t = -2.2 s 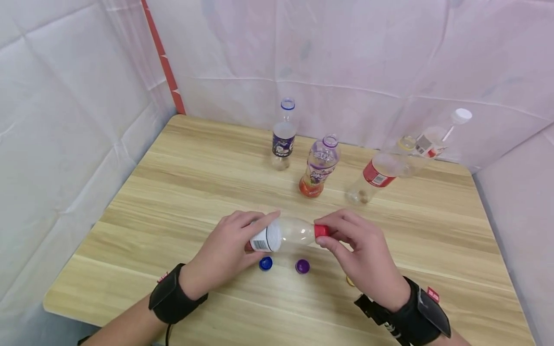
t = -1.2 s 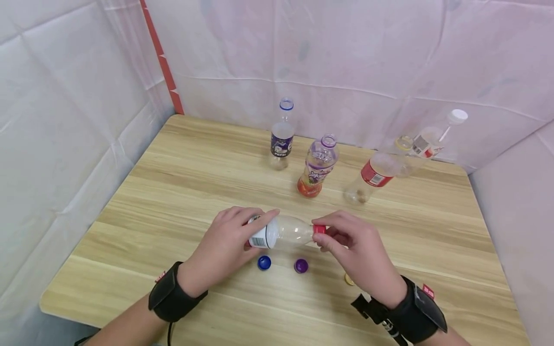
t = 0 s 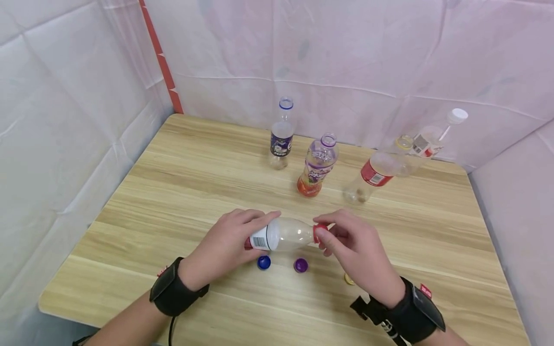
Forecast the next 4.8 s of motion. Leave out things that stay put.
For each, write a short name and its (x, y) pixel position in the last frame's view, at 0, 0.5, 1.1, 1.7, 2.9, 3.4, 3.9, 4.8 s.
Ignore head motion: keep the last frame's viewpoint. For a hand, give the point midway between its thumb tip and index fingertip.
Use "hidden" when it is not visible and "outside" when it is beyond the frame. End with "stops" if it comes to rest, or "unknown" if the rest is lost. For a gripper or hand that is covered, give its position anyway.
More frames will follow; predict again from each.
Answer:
right hand: (324, 228) (320, 241) (328, 227) (322, 241) (320, 238) (323, 236) (319, 242) (323, 244)

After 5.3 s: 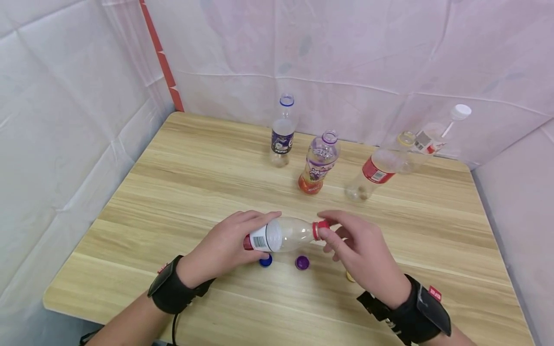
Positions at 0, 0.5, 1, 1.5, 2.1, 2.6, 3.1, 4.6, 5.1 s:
clear bottle with red neck ring and red, white and green label: (268, 235) (267, 236) (268, 235) (266, 234) (265, 233) (260, 226) (253, 217) (221, 198) (221, 166)
red bottle cap: (323, 229) (322, 233) (323, 228) (320, 232) (317, 226) (324, 224) (309, 231) hidden hidden
left hand: (283, 238) (281, 239) (283, 238) (279, 237) (278, 236) (272, 229) (265, 218) (236, 196) (237, 161)
right hand: (326, 227) (323, 239) (325, 223) (318, 239) (320, 229) (328, 230) (317, 236) (231, 250) (224, 251)

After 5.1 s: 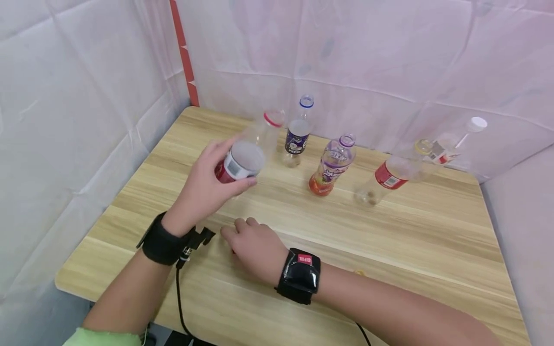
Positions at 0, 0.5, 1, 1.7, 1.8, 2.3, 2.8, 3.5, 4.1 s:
clear bottle with red neck ring and red, white and green label: (242, 161) (252, 146) (247, 155) stops
left hand: (258, 157) (263, 134) (256, 148) (236, 150) (242, 160) (282, 215) (280, 218) stops
right hand: (237, 245) (261, 251) (284, 259) (321, 256) (332, 252) (457, 208) (488, 150) (458, 150) (449, 154)

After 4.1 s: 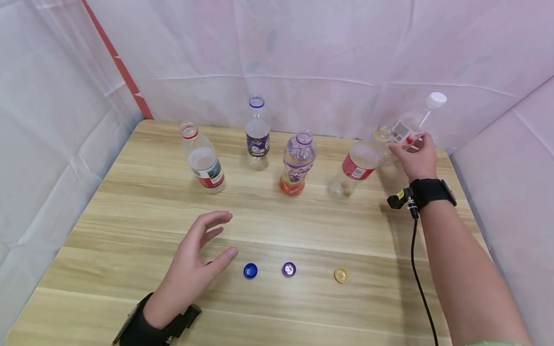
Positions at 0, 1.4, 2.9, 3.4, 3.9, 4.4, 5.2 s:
clear bottle with white and red label: (407, 133) (424, 180) (410, 235) (384, 241) (346, 248) (331, 265) (324, 260)
white bottle cap: (436, 100) (462, 148) (451, 205) (398, 196) (322, 208) (284, 245) (275, 242)
left hand: (239, 233) (240, 237) (247, 238) (248, 238) (265, 237) (294, 243) (289, 244)
right hand: (413, 135) (428, 181) (413, 240) (394, 247) (361, 259) (342, 273) (339, 267)

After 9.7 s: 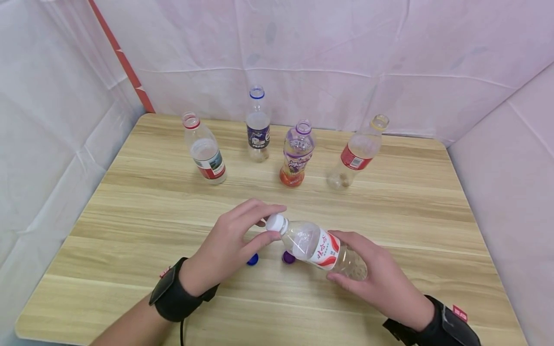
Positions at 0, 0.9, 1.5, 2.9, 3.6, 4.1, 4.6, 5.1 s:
clear bottle with white and red label: (323, 249) (324, 247) (322, 251) (325, 248) (334, 244) (348, 233) (368, 223) (416, 221)
white bottle cap: (275, 224) (278, 222) (274, 226) (277, 229) (271, 221) (288, 241) (337, 263) (377, 264)
left hand: (292, 225) (288, 230) (293, 227) (293, 232) (285, 222) (301, 246) (354, 271) (394, 272)
right hand: (336, 259) (336, 257) (335, 262) (340, 256) (347, 251) (359, 242) (383, 231) (430, 233)

